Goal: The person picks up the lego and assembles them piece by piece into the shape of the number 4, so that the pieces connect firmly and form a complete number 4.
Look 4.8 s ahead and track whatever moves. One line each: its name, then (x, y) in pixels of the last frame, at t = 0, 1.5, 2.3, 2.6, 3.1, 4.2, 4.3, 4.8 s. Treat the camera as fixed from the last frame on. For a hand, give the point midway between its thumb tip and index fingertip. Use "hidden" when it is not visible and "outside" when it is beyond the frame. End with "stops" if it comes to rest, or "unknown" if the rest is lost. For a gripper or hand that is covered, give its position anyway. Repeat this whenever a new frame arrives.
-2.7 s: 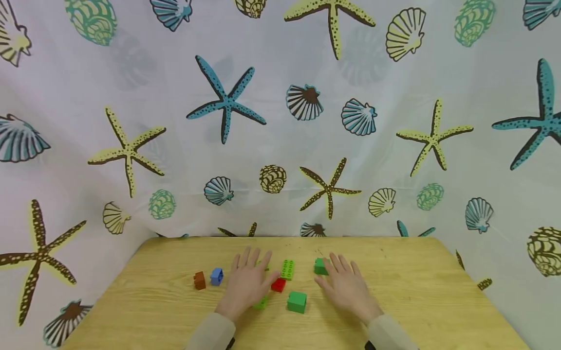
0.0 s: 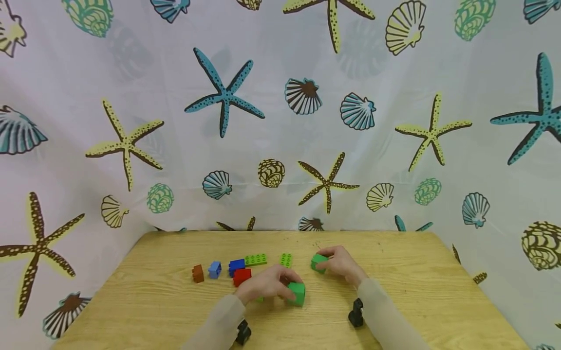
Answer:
green lego brick: (297, 294) (290, 268) (296, 269) (300, 273) (304, 275) stops
green lego brick: (319, 262) (308, 287) (306, 289) (307, 290) stops
left hand: (284, 278) (277, 256) (284, 258) (287, 263) (290, 267) stops
right hand: (298, 252) (291, 274) stops

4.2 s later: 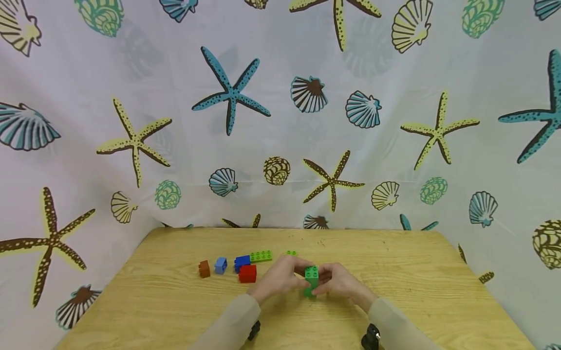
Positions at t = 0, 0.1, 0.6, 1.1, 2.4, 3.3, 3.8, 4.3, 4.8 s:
left hand: (297, 267) (297, 268) (297, 268) (296, 269) (275, 259) (279, 252) stops
right hand: (294, 274) (294, 274) (294, 274) (294, 270) (292, 260) stops

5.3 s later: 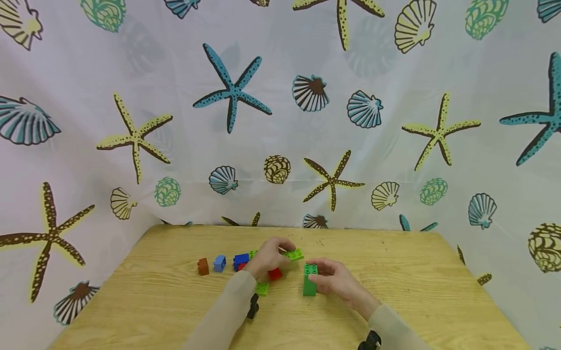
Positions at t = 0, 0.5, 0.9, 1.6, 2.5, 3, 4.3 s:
long lime green lego plate: (294, 255) (295, 255) (295, 255) (301, 262) (301, 265) stops
left hand: (278, 248) (282, 247) (283, 245) (291, 252) (292, 257) stops

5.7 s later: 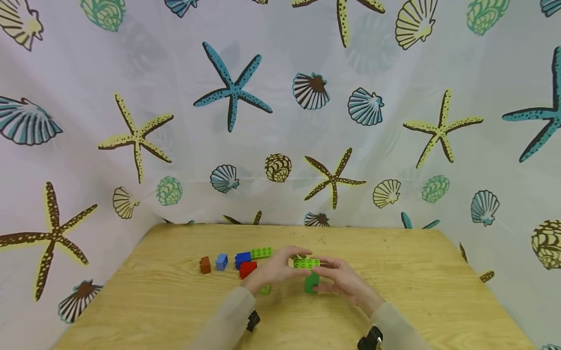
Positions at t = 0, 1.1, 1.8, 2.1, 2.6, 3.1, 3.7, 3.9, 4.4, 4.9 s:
long lime green lego plate: (262, 253) (262, 253) (262, 253) (265, 253) (266, 255) (269, 246) (274, 244) (275, 245) (279, 249) (284, 253)
left hand: (295, 253) (265, 238) (255, 241) (253, 244) (253, 247) (257, 239) (263, 236) (264, 236) (268, 240) (272, 244)

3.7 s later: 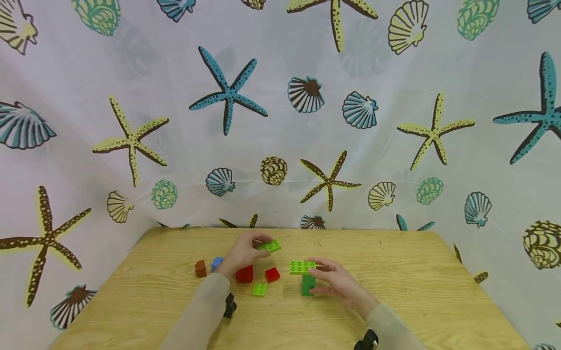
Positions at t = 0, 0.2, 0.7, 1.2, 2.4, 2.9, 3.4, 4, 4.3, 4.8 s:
long lime green lego plate: (270, 247) (271, 247) (275, 251) (279, 255) (291, 261) stops
left hand: (259, 239) (260, 239) (264, 243) (268, 246) (282, 253) stops

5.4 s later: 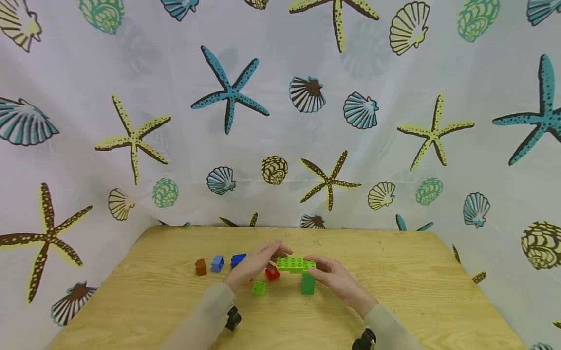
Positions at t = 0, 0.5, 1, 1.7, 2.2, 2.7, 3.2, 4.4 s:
small red lego brick: (273, 274) (273, 274) (273, 274) (273, 273) (272, 271) (270, 261) (271, 256) (270, 261)
left hand: (272, 239) (264, 245) (258, 257) (264, 264) (263, 262) (262, 254) stops

